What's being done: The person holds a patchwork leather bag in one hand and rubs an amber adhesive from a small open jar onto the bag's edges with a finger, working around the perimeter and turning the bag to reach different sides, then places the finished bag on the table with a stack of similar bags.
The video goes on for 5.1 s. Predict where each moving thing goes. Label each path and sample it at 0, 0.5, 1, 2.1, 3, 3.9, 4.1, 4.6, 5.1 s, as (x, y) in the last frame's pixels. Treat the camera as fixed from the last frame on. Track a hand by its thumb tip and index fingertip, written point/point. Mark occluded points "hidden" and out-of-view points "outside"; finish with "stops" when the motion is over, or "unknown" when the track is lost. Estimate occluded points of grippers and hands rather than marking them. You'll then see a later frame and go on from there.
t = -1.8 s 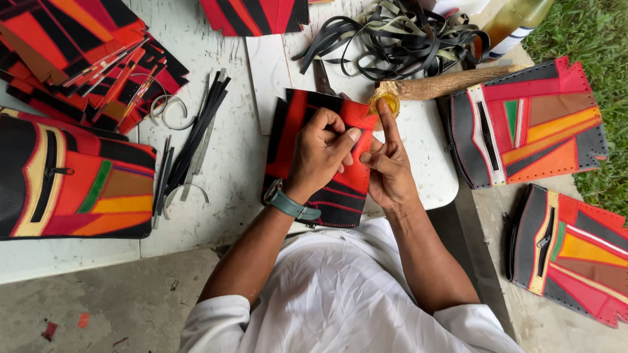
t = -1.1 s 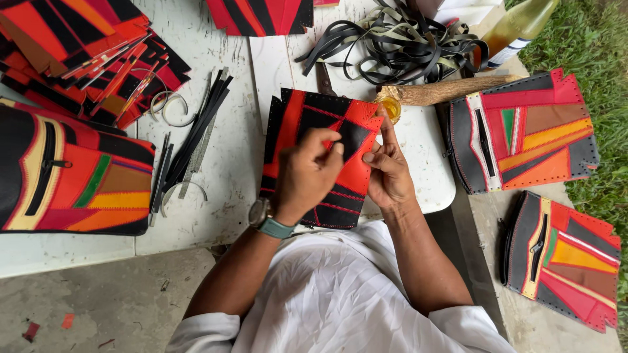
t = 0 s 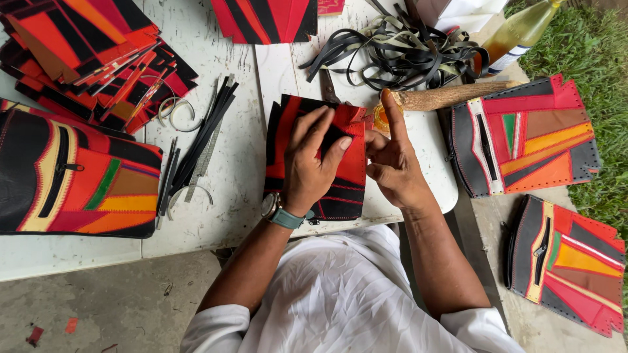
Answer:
patchwork leather bag: (317, 159) (316, 161) (313, 159) (298, 166) (302, 156) (301, 143) (301, 142) (303, 143) (307, 155)
left hand: (345, 139)/(330, 110) (319, 123)/(322, 116) (316, 144)/(316, 161) (334, 203)/(337, 170) (328, 193)/(314, 194) (339, 152)/(324, 153) (337, 151)/(321, 155) (328, 158)/(318, 151) (343, 137)/(331, 121)
right hand: (375, 178)/(386, 93) (357, 161)/(388, 95) (360, 162)/(390, 99) (349, 137)/(364, 105) (355, 132)/(365, 105) (356, 131)/(360, 107) (357, 128)/(361, 105) (360, 132)/(366, 107) (357, 133)/(370, 97)

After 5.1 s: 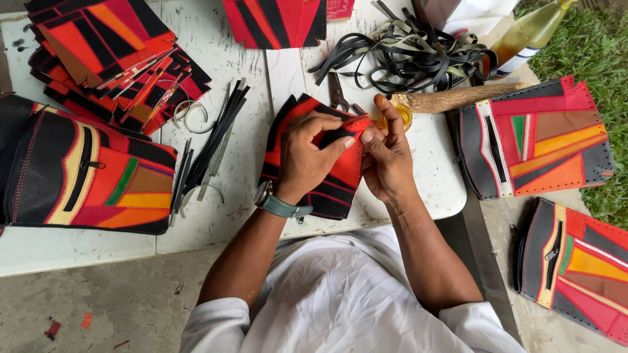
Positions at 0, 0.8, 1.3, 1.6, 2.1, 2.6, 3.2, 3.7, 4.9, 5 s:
patchwork leather bag: (316, 157) (311, 158) (310, 163) (305, 162) (306, 161) (303, 160) (312, 165) stops
left hand: (351, 139)/(340, 123) (340, 136)/(333, 127) (335, 139)/(335, 130) (337, 139)/(338, 129) (334, 140)/(336, 130) (332, 137)/(331, 131) (340, 142)/(342, 134) (345, 141)/(343, 138) (345, 145)/(342, 144) (345, 148)/(344, 144)
right hand: (365, 135)/(378, 100) (402, 141)/(404, 120) (400, 139)/(405, 125) (395, 143)/(406, 109) (354, 186)/(349, 138) (378, 161)/(376, 137) (397, 140)/(405, 122) (370, 169)/(361, 138) (377, 174)/(370, 139) (378, 178)/(371, 129)

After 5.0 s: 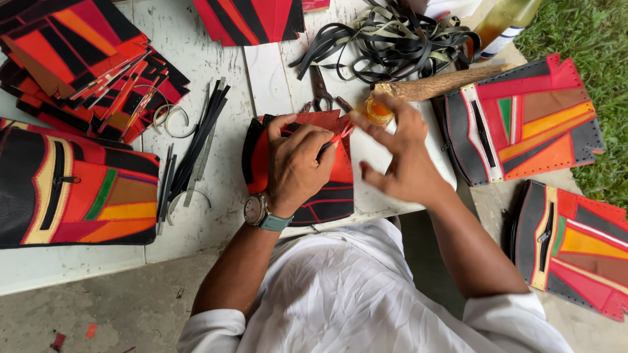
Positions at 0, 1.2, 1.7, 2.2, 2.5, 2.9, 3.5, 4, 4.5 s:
patchwork leather bag: (298, 168) (272, 123) (271, 146) (269, 152) (262, 135) (270, 130) (307, 153) (302, 152) (261, 151)
left hand: (332, 142)/(330, 139) (210, 89)/(232, 73) (207, 111)/(238, 93) (203, 122)/(239, 99) (201, 118)/(241, 91) (207, 103)/(250, 67) (244, 124)/(289, 95) (233, 127)/(281, 101) (162, 178)/(219, 133)
right hand: (368, 170)/(357, 121) (398, 140)/(430, 102) (416, 138)/(430, 101) (403, 141)/(434, 104) (395, 148)/(408, 114) (386, 156)/(405, 121) (431, 133)/(431, 98) (392, 158)/(357, 135) (366, 152)/(326, 128)

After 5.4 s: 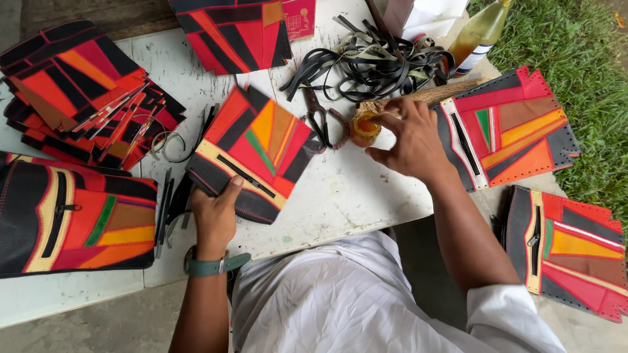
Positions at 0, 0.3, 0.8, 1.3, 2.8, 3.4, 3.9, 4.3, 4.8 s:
patchwork leather bag: (253, 154) (248, 145) (257, 155) (288, 162) (326, 87) (329, 91) (277, 110) (278, 119) (270, 116)
left hand: (239, 176)/(233, 166) (216, 178)/(194, 160) (226, 165)/(213, 138) (258, 167)/(263, 142) (305, 148)/(287, 116) (309, 154)/(303, 130) (266, 168)/(240, 135) (261, 180)/(237, 150) (257, 179)/(234, 149)
right hand: (370, 152)/(373, 123) (362, 154)/(365, 128) (380, 156)/(378, 123) (368, 163)/(400, 56) (366, 106)/(395, 57) (380, 95)/(449, 50) (399, 167)/(403, 113) (383, 163)/(389, 108) (370, 175)/(360, 131)

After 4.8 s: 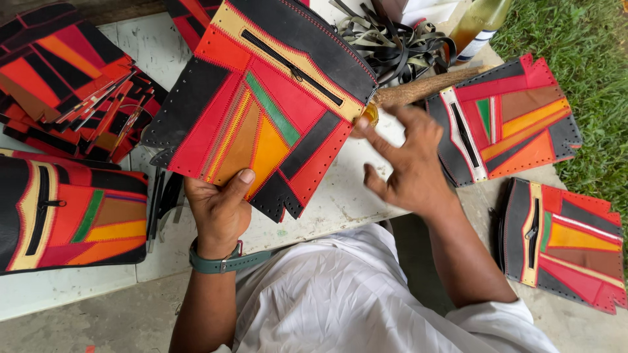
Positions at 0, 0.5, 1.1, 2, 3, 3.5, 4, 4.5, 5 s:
patchwork leather bag: (263, 106) (241, 101) (255, 101) (257, 97) (246, 82) (240, 84) (263, 148) (228, 83) (218, 74)
left hand: (250, 172)/(226, 141) (240, 167)/(210, 139) (251, 165)/(225, 138) (252, 161)/(227, 140) (248, 149)/(215, 128) (246, 150)/(209, 128) (263, 180)/(262, 165) (265, 160)/(239, 136) (270, 154)/(240, 127)
right hand: (366, 167)/(356, 122) (374, 144)/(372, 115) (385, 161)/(381, 135) (365, 169)/(342, 119) (351, 193)/(311, 163) (364, 181)/(341, 156) (392, 121)/(364, 120) (388, 188)/(377, 135) (351, 209)/(334, 155)

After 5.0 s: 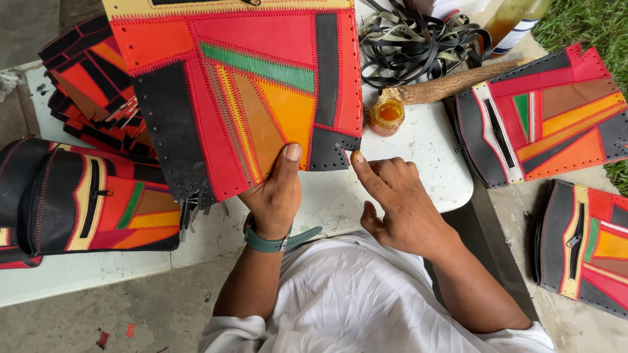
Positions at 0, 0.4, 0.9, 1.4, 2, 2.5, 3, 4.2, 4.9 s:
patchwork leather bag: (245, 74) (249, 76) (241, 70) (251, 75) (231, 81) (240, 81) (259, 79) (335, 149) (239, 103)
left hand: (293, 151)/(266, 125) (296, 152)/(281, 130) (283, 145)/(266, 128) (293, 146)/(278, 129) (284, 154)/(268, 135) (289, 154)/(272, 134) (305, 158)/(296, 139) (292, 203)/(304, 160) (262, 173)/(245, 146)
right hand: (373, 207)/(356, 152) (376, 206)/(351, 153) (398, 140)/(398, 120) (392, 131)/(396, 111) (413, 125)/(391, 112) (429, 139)/(404, 126) (381, 229)/(353, 157) (381, 139)/(395, 59) (416, 131)/(385, 117)

